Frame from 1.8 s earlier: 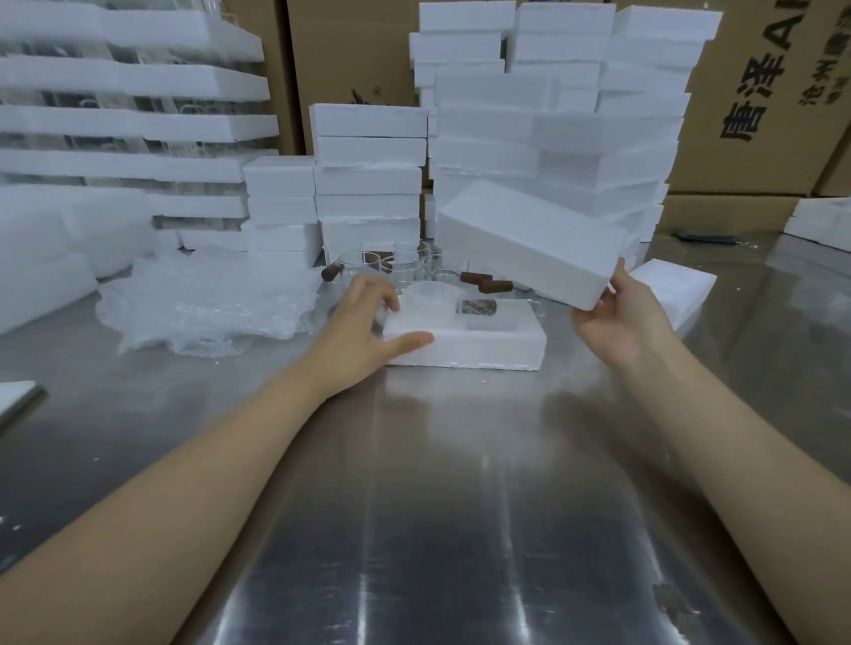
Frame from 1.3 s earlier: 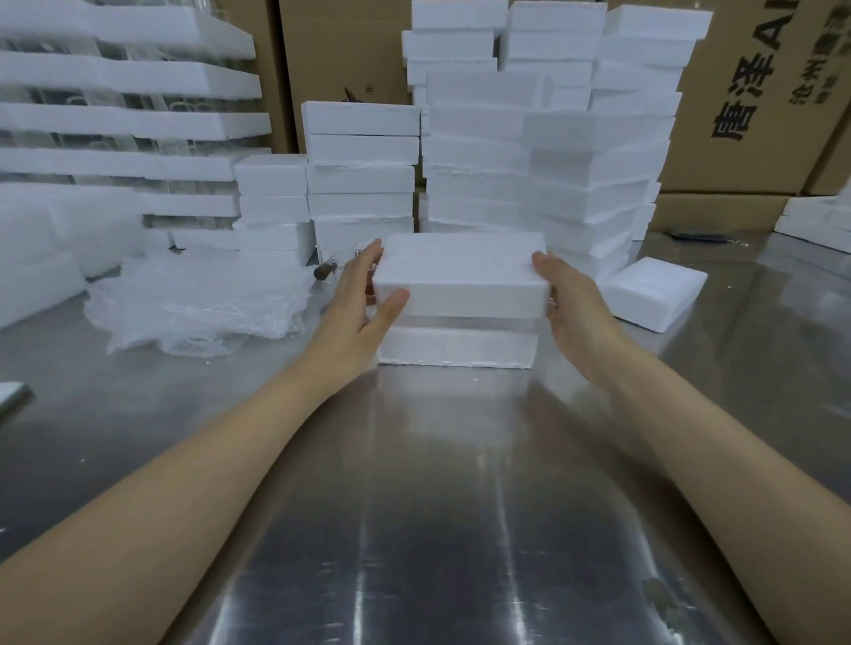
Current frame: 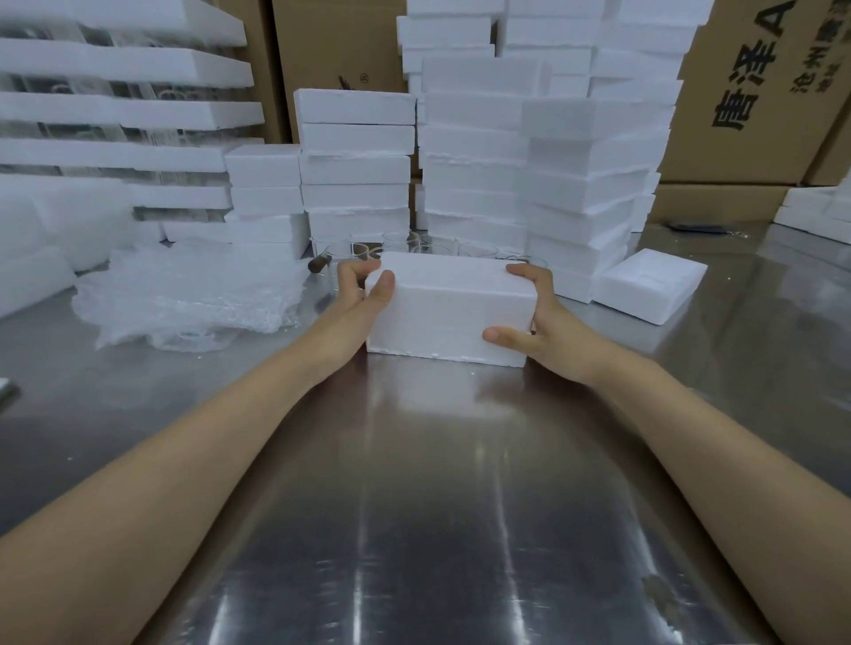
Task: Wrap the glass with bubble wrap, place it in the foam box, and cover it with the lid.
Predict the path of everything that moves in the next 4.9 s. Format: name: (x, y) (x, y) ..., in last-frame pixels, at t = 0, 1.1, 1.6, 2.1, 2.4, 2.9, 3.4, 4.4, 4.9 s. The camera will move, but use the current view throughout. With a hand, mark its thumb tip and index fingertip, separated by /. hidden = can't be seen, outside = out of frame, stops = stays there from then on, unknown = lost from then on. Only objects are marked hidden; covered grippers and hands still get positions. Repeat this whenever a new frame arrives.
white foam lid: (451, 286) (383, 196) (296, 136) (243, 99) (256, 101) stops
white foam box base: (447, 339) (391, 252) (326, 194) (282, 155) (262, 136) stops
white foam box base: (650, 285) (650, 285) (650, 285) (650, 285) (650, 285) (650, 285) (650, 285) (408, 350) (415, 350)
left hand: (387, 267)/(379, 264) (329, 200)/(335, 215) unknown
right hand: (485, 330)/(509, 265) (470, 337)/(525, 235) (443, 361)/(463, 264) (447, 361)/(452, 274) (448, 359)/(435, 299) (461, 313)/(472, 334) (621, 290)/(647, 263) (448, 364)/(430, 370) (528, 301)/(522, 261)

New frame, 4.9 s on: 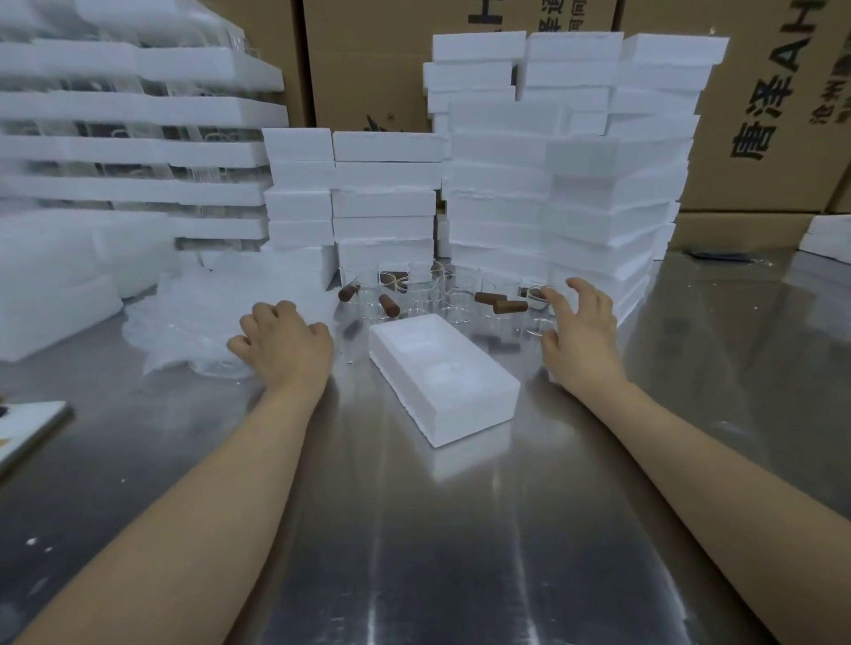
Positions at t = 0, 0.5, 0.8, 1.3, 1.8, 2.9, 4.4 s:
bubble wrap pouch: hidden (296, 247) (450, 296) (448, 306) (419, 273) (393, 328) (408, 323)
glass cup with wooden handle: (541, 317) (542, 326) (529, 304) (532, 307) (543, 312) (541, 295) (490, 306)
left hand: (303, 327)/(287, 315) (264, 250)/(262, 265) (432, 296)/(430, 284) (395, 302)/(409, 290) (320, 255)/(368, 293) (399, 298)/(392, 329) (434, 305)/(444, 227)
right hand: (554, 331)/(548, 292) (551, 329)/(539, 303) (527, 320)/(535, 317) (529, 305)/(543, 308) (544, 296)/(549, 307) (559, 265)/(549, 287) (507, 265)/(499, 312)

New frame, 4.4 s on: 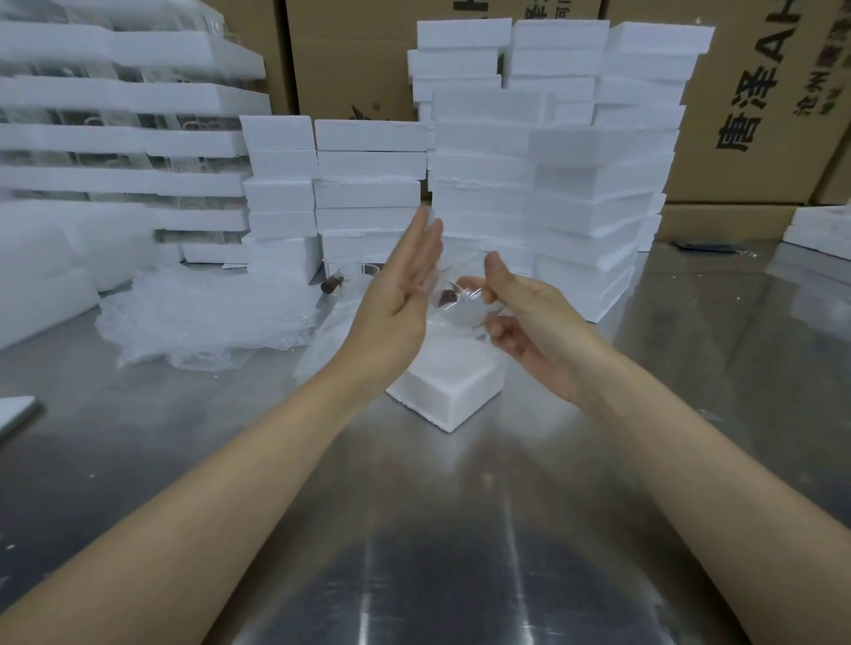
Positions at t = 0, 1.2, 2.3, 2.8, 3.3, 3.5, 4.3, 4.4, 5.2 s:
white foam box base: (439, 376) (413, 366) (438, 377) stops
bubble wrap pouch: (386, 313) (459, 254) (520, 292) (514, 299) (434, 268) (384, 247) (541, 289) (514, 290) (506, 283)
glass cup with wooden handle: (468, 295) hidden hidden hidden (387, 244) (331, 237) (522, 286) (504, 290) (492, 293)
left hand: (413, 295)/(421, 214) (491, 325)/(526, 309) (533, 368)/(490, 303) (469, 300)/(444, 209) (387, 261)/(371, 224) (339, 254)/(315, 244) (522, 332)/(499, 246) (542, 315)/(481, 240) (507, 318)/(479, 251)

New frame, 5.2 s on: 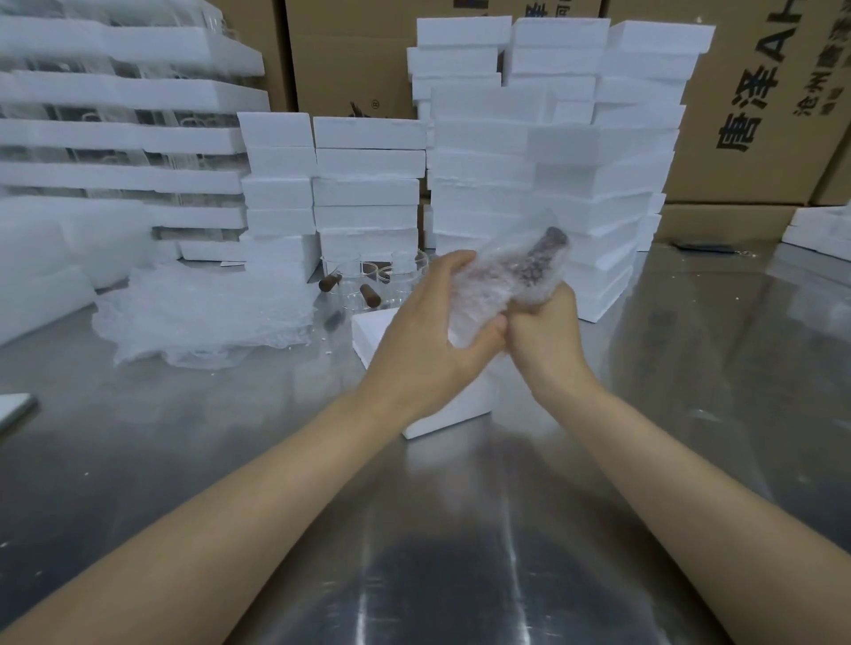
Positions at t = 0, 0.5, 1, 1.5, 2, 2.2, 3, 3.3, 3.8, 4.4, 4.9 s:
white foam box base: (423, 375) (423, 375) (423, 375) (423, 375) (423, 375) (444, 386) (444, 390) (427, 385) stops
bubble wrap pouch: (503, 282) (420, 275) (467, 279) (455, 321) (472, 311) (476, 309) (469, 311) (483, 316) (453, 303) (470, 297) (463, 291)
glass cup with wooden handle: (489, 293) (427, 282) (467, 279) (455, 321) (472, 311) (478, 309) (469, 314) (483, 319) (453, 305) (470, 299) (462, 294)
left hand: (503, 318)/(476, 250) (414, 283)/(407, 256) (479, 324)/(437, 253) (481, 368)/(453, 301) (489, 321)/(471, 337) (456, 268)/(459, 236) (455, 302)/(463, 246) (483, 293)/(481, 264) (415, 282)/(437, 261) (458, 260)/(454, 254) (424, 277)/(439, 243)
right hand: (495, 307)/(481, 278) (424, 326)/(438, 238) (498, 262)/(457, 262) (460, 275)/(445, 266) (476, 302)/(465, 253) (504, 321)/(474, 247) (473, 286)/(460, 277) (480, 296)/(474, 306) (458, 283)/(474, 246) (494, 281)/(477, 253) (438, 284)/(472, 236)

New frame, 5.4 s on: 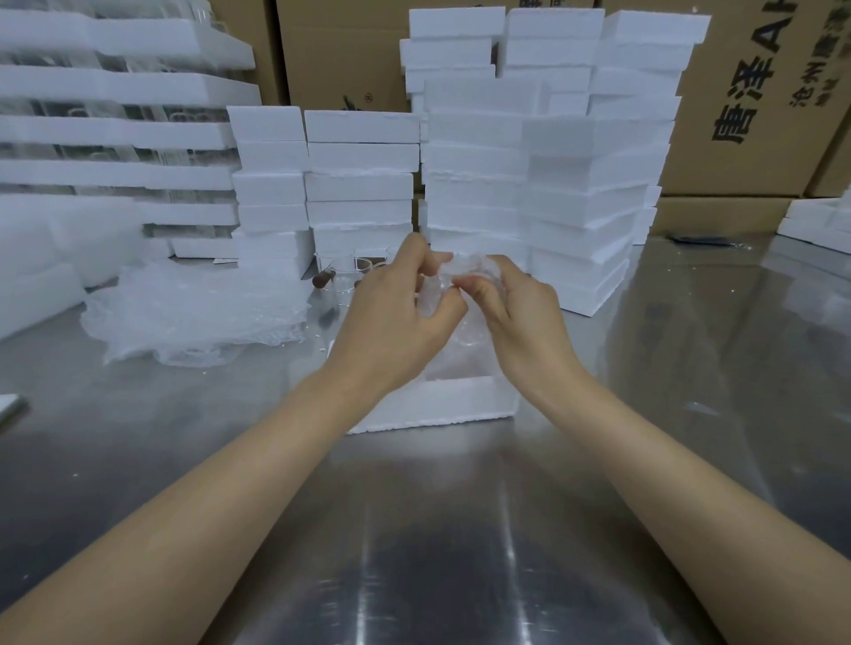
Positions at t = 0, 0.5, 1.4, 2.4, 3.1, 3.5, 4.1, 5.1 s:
white foam box base: (428, 382) (428, 373) (421, 366) (413, 356) stops
bubble wrap pouch: (463, 295) (476, 295) (471, 307) (469, 305) (482, 291) (458, 296) (435, 291) (465, 287)
glass cup with wooden handle: (463, 299) (476, 301) (469, 314) (469, 309) (480, 294) (459, 300) (435, 295) (465, 295)
left hand: (459, 285)/(437, 280) (461, 268)/(470, 243) (458, 284)/(461, 252) (451, 287)/(457, 270) (485, 308)/(467, 246) (455, 282)/(417, 223) (432, 265)/(367, 193) (476, 295)/(454, 239)
right hand: (461, 267)/(450, 272) (472, 277)/(472, 252) (489, 293)/(500, 321) (466, 274)/(504, 293) (488, 296)/(496, 253) (463, 279)/(466, 257) (452, 268)/(453, 239) (485, 295)/(497, 298)

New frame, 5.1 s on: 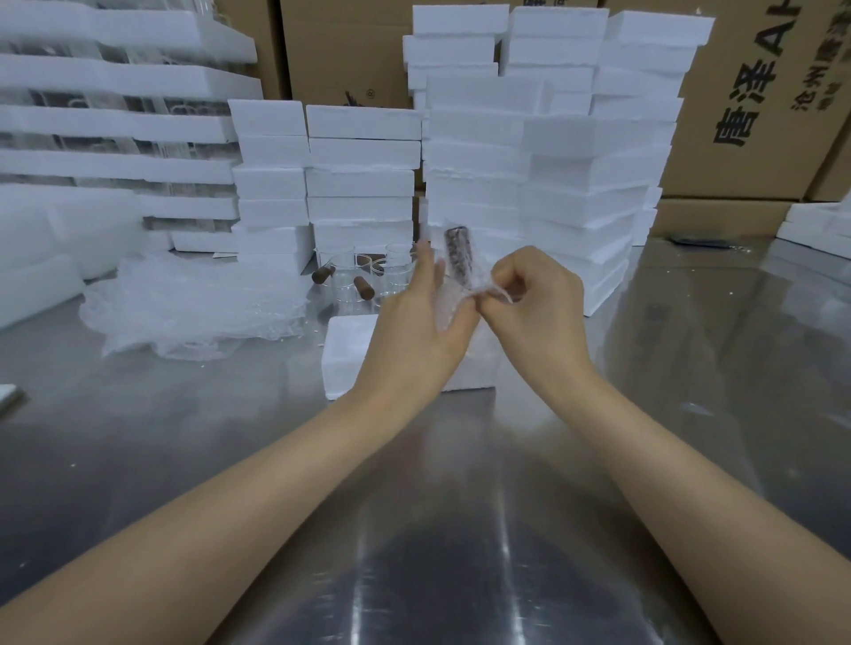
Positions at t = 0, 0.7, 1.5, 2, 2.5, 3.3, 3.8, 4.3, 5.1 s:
white foam box base: (410, 354) (410, 354) (410, 354) (410, 354) (410, 354) (415, 351) (417, 350) (425, 349) (428, 345)
bubble wrap pouch: (461, 285) (451, 294) (441, 295) (461, 286) (421, 287) (389, 319) (388, 321) (399, 318) (402, 315)
glass cup with wooden handle: (461, 293) (451, 301) (441, 301) (458, 294) (416, 290) (383, 320) (382, 323) (393, 319) (397, 316)
left hand: (472, 292)/(452, 236) (436, 290)/(441, 320) (437, 286)/(431, 301) (466, 303)/(447, 269) (405, 266)/(396, 285) (359, 282)/(337, 322) (333, 256)/(335, 303) (364, 328)/(363, 333) (366, 323)/(354, 331)
right hand: (481, 293)/(494, 296) (472, 296)/(465, 314) (452, 293)/(435, 290) (487, 285)/(495, 303) (511, 289)/(481, 237) (447, 373)/(477, 358) (449, 373)/(482, 358) (455, 368)/(488, 356) (580, 162)/(585, 112)

